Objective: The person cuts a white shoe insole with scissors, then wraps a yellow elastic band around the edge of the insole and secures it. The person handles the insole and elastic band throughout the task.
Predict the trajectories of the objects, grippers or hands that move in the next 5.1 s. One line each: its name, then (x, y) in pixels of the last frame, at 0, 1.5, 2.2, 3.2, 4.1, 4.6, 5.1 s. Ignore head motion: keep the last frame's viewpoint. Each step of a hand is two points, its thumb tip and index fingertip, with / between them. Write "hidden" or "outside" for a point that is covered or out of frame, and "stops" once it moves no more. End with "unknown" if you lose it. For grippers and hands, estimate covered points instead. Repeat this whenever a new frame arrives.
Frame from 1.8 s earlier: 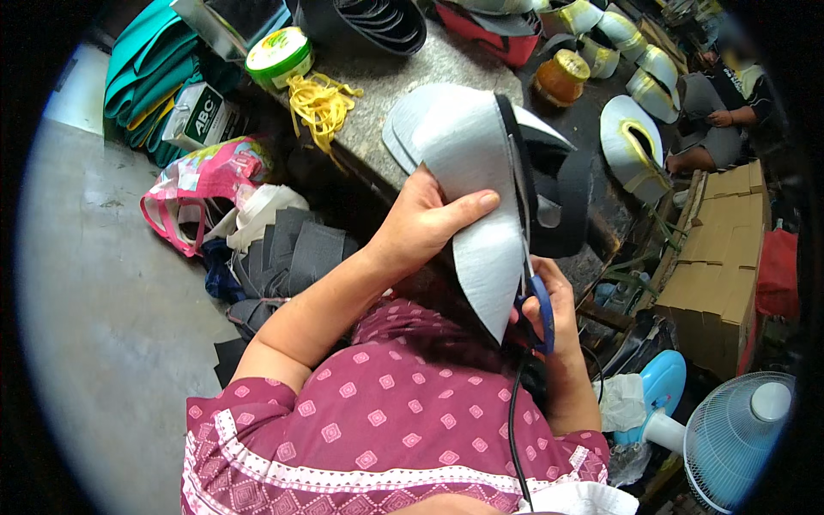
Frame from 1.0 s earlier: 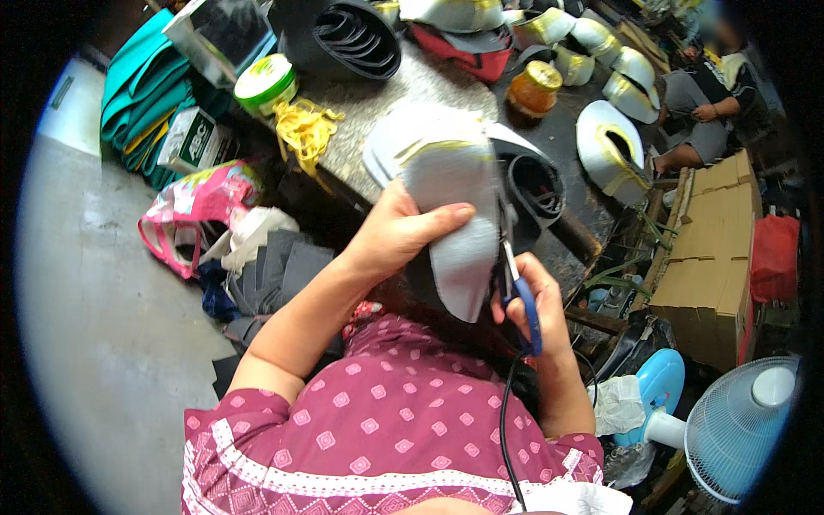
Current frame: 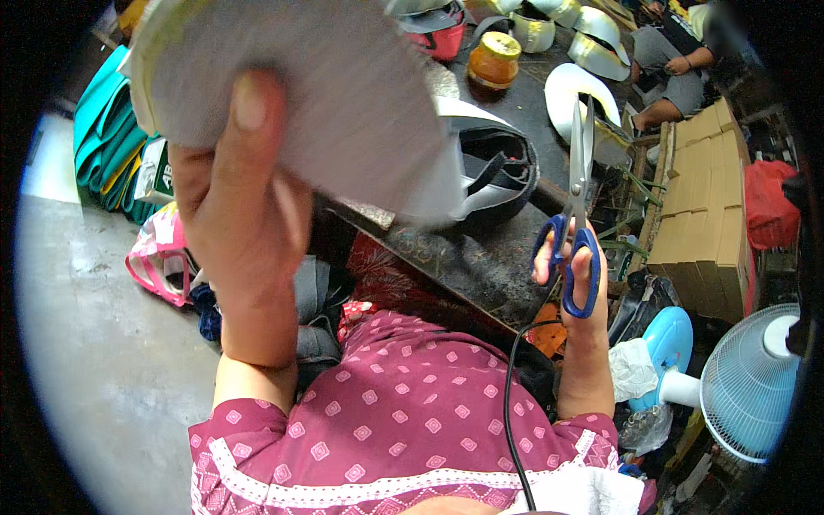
blue-handled scissors: (575, 212) (614, 96) (561, 138) (700, 140) (563, 193) (560, 200) (545, 222)
white shoe upper with black lining: (303, 97) (532, 142) stops
white shoe upper with black lining: (483, 154) (483, 154) (483, 154) (529, 93) (421, 129) (419, 132) (417, 140)
left hand: (212, 105)/(212, 36) (455, 206)/(479, 171) (433, 308)/(443, 278) (477, 227)/(467, 145) (406, 120)/(414, 102) (416, 134)/(427, 121) (430, 175)/(433, 141)
right hand: (588, 252)/(552, 234) (591, 115)/(612, 109) (545, 174)/(566, 150) (632, 131)/(659, 119) (550, 228)/(590, 199) (562, 233)/(596, 203) (532, 274)/(547, 232)

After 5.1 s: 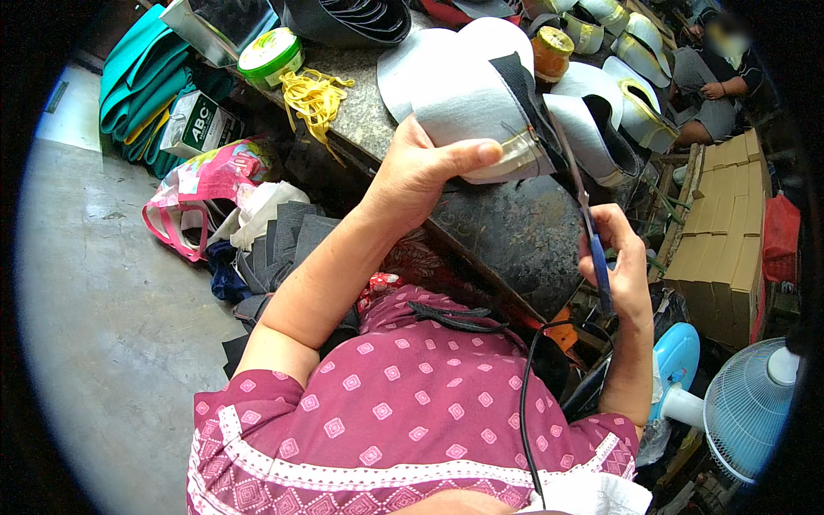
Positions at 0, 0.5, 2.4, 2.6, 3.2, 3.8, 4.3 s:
blue-handled scissors: (586, 212) (560, 241) (532, 256) (525, 258) (524, 255) (544, 242) (546, 241)
white shoe upper with black lining: (483, 109) (485, 129) (474, 156) (462, 158) (475, 146) (464, 132) (458, 135)
left hand: (495, 143)/(496, 114) (498, 168)/(499, 130) (480, 186)/(475, 150) (454, 146)/(455, 132) (482, 182)/(481, 141) (447, 127)/(458, 105) (477, 180)/(485, 158)
right hand: (569, 261)/(585, 224) (544, 291)/(560, 257) (522, 297)/(527, 279) (510, 303)/(526, 284) (511, 296)/(516, 273) (521, 279)/(554, 259) (521, 281)/(547, 256)

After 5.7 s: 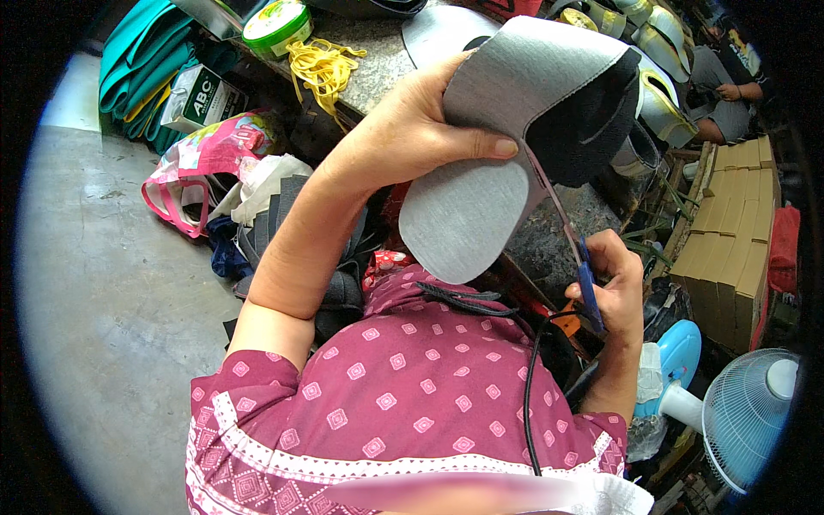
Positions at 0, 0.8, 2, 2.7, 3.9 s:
blue-handled scissors: (573, 241) (573, 236) (567, 233) (568, 225) (606, 284)
white shoe upper with black lining: (515, 135) (527, 148) (518, 121) (509, 126) (499, 160)
left hand: (511, 162)/(520, 83) (531, 144)/(524, 99) (512, 127)/(517, 81) (535, 175)/(537, 126) (528, 248)/(555, 205)
right hand: (556, 288)/(583, 256) (559, 286)/(570, 247) (549, 289)/(562, 255) (542, 264)/(557, 236) (626, 217)/(562, 192)

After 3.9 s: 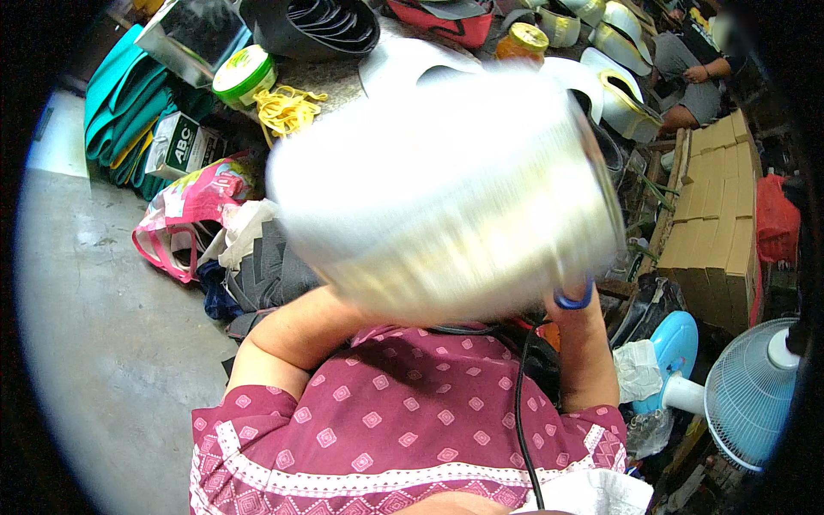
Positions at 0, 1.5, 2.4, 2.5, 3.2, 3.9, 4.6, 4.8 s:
blue-handled scissors: (573, 294) (656, 202) (641, 267) (640, 267) (650, 227) (643, 208) (620, 217) (599, 173)
white shoe upper with black lining: (444, 193) (604, 128) (603, 148) (600, 146) (586, 117) (596, 122) (579, 131) (579, 131)
white shoe upper with black lining: (406, 62) (406, 62) (406, 62) (406, 62) (406, 62) (406, 62) (451, 93) (434, 116)
left hand: (482, 271)/(502, 228) (591, 200)/(598, 171) (570, 204)/(577, 205) (568, 202)/(575, 205) (584, 155)/(597, 149) (597, 149)/(595, 143) (490, 147)/(486, 110) (456, 175)/(443, 144)
right hand: (583, 226)/(522, 210) (643, 213)/(648, 212) (646, 304)/(665, 287) (645, 302)/(663, 288) (655, 264)/(678, 252) (654, 250)/(675, 233) (615, 248)/(630, 241) (570, 210)/(592, 181)

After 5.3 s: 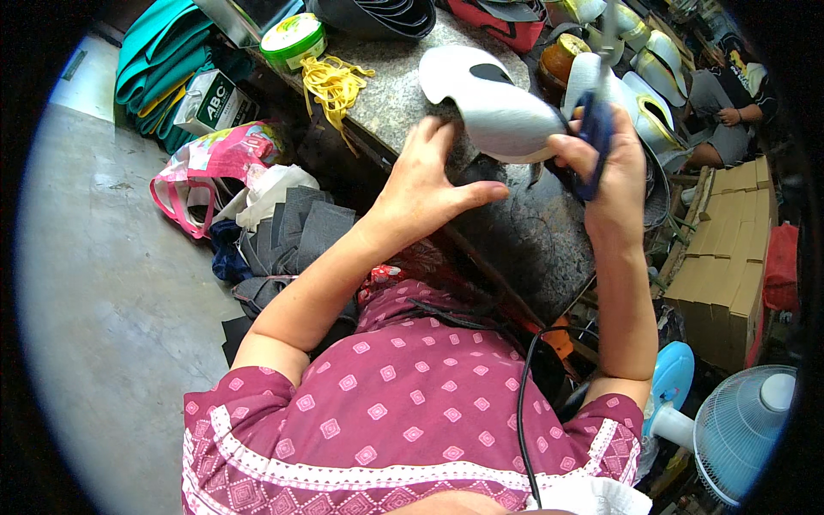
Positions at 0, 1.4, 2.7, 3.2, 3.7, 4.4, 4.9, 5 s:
blue-handled scissors: (599, 103) (563, 255) (550, 265) (549, 269) (546, 265) (551, 259) (547, 257) (543, 259)
white shoe upper with black lining: (496, 106) (498, 149) (483, 146) (494, 149) (497, 153) (498, 152) (488, 138) (485, 137)
left hand: (497, 188)/(469, 132) (513, 182)/(513, 153) (514, 196)/(517, 158) (495, 179)/(500, 156) (504, 199)/(507, 150) (486, 128)/(491, 112) (493, 161)/(501, 143) (490, 162)/(497, 142)
right hand: (550, 140)/(572, 112) (536, 296)/(565, 268) (529, 303)/(548, 281) (528, 304)/(546, 288) (530, 299)/(542, 286) (528, 291)/(561, 276) (521, 293)/(541, 271) (517, 292)/(540, 270)

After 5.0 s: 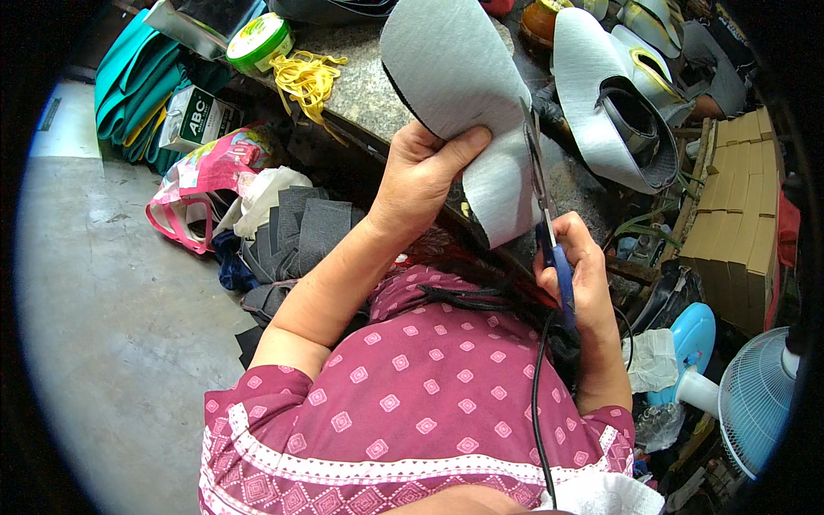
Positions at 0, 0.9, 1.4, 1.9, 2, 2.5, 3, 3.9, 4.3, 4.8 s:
blue-handled scissors: (550, 232) (574, 215) (571, 239) (566, 233) (559, 226) (564, 227) (562, 234) (561, 235) (562, 221) (559, 215)
white shoe upper with black lining: (470, 109) (461, 121) (477, 132) (478, 140) (483, 147) (488, 168) (512, 181) (513, 170) (502, 161) (500, 138)
left hand: (478, 136)/(483, 113) (446, 133)/(463, 77) (473, 144)/(483, 88) (486, 152)/(490, 92) (492, 158)/(497, 99) (488, 138)/(493, 105) (513, 172)/(508, 130) (528, 186)/(532, 151) (491, 113)/(503, 94) (518, 144)/(521, 113)
right hand: (526, 270)/(547, 244) (568, 263)/(602, 225) (557, 275)/(580, 241) (550, 272)/(568, 240) (546, 269)/(566, 238) (546, 266)/(560, 240) (564, 266)/(548, 242) (533, 269)/(549, 242) (542, 256)/(560, 233) (527, 243)/(548, 218)

